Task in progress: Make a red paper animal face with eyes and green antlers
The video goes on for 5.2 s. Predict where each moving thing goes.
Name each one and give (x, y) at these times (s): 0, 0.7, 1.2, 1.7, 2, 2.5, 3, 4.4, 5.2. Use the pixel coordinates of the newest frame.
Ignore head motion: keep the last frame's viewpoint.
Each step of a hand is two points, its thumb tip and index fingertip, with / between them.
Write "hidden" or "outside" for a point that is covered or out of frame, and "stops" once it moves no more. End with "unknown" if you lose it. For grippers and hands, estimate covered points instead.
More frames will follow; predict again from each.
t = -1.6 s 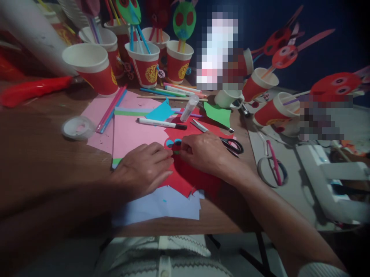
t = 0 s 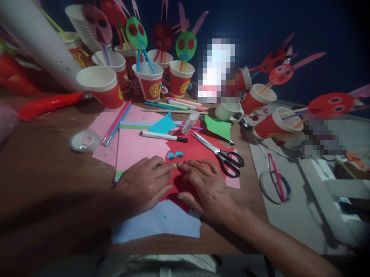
left hand: (171, 184)/(175, 177) (171, 184)/(174, 177) (172, 184)/(175, 178) (166, 180)/(173, 177) (170, 186)/(177, 180) (166, 181)/(174, 178) (167, 181)/(173, 179) (166, 180)/(172, 177) (155, 165)/(161, 164)
right hand: (177, 195)/(180, 175) (192, 182)/(192, 179) (179, 189)/(182, 178) (178, 189)/(182, 178) (180, 187)/(182, 178) (180, 187)/(182, 178) (185, 184)/(182, 176) (189, 179)/(188, 179) (195, 169)/(190, 160)

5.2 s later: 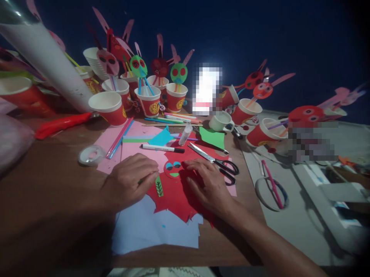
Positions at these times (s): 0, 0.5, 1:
right hand: (191, 178)/(187, 170) (191, 180)/(186, 174) (187, 182)/(184, 179)

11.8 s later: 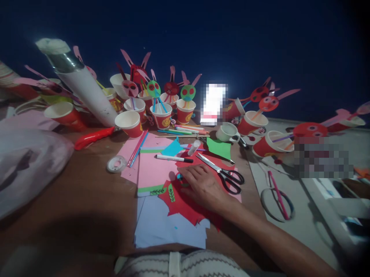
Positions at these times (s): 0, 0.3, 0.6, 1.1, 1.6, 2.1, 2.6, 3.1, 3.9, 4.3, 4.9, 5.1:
round red paper animal face: (182, 179) (187, 178) (194, 185) (189, 182) (186, 179) (189, 180) (187, 182) (177, 173) (181, 179) (182, 183) (175, 173) (180, 177)
white glue tube: (194, 148) (194, 148) (194, 148) (194, 148) (194, 148) (194, 148) (194, 148) (194, 147) (187, 163) (186, 167) (174, 159) (178, 160)
clear glue cap: (197, 144) (197, 144) (197, 144) (197, 144) (197, 144) (197, 144) (197, 144) (197, 143) (191, 153) (220, 134) hidden hidden
right hand: (182, 186)/(178, 171) (187, 189)/(185, 168) (195, 201)/(202, 159) (193, 204)/(202, 163) (192, 199)/(193, 165) (200, 176)/(201, 181) (197, 175)/(198, 182) (202, 153)/(202, 147) (187, 157)/(188, 157) (216, 134)/(212, 136) (196, 165)/(190, 162) (189, 171)/(187, 170)

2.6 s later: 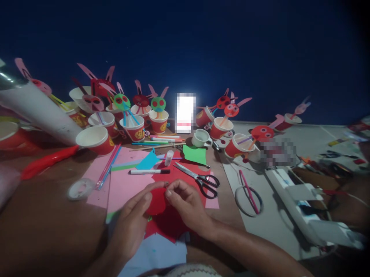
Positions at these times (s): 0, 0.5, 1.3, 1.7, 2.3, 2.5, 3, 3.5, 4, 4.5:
round red paper animal face: (157, 200) (146, 192) (150, 199) (153, 202) (143, 193) (148, 197) (149, 195) (146, 193) stops
white glue tube: (169, 158) (169, 158) (160, 177) (161, 181) (146, 176) (150, 176) (148, 178) stops
clear glue cap: (170, 154) (170, 154) (162, 168) (188, 145) hidden hidden hidden hidden hidden hidden
left hand: (154, 192)/(160, 181) (145, 181)/(152, 173) (154, 186)/(161, 188) (153, 194)/(163, 197) (137, 185)/(147, 182) (139, 188)/(150, 185) (140, 188)/(152, 182) stops
right hand: (167, 191)/(170, 198) (174, 165)/(175, 158) (156, 173)/(158, 173) (182, 146)/(180, 148) (167, 180)/(162, 177) (156, 189)/(157, 187) (155, 188)/(158, 182) (161, 182)/(160, 193) (164, 174)/(162, 201) (163, 176)/(161, 201)

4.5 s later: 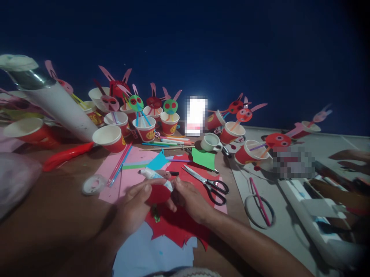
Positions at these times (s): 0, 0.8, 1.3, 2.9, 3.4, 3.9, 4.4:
white glue tube: (157, 178) (160, 179) (157, 176) (173, 191) (171, 193) (173, 190) (177, 187)
left hand: (152, 188)/(163, 183) (156, 187)/(167, 183) (156, 181)/(164, 177) (158, 180)/(163, 176) (157, 182)/(162, 177) (159, 183)/(164, 177) (160, 182)/(167, 177)
right hand: (175, 178)/(171, 203) (176, 176)/(170, 204) (172, 179)/(173, 189) (168, 197)/(162, 186) (167, 198)/(158, 189) (169, 196)/(163, 187) (171, 192)/(167, 183)

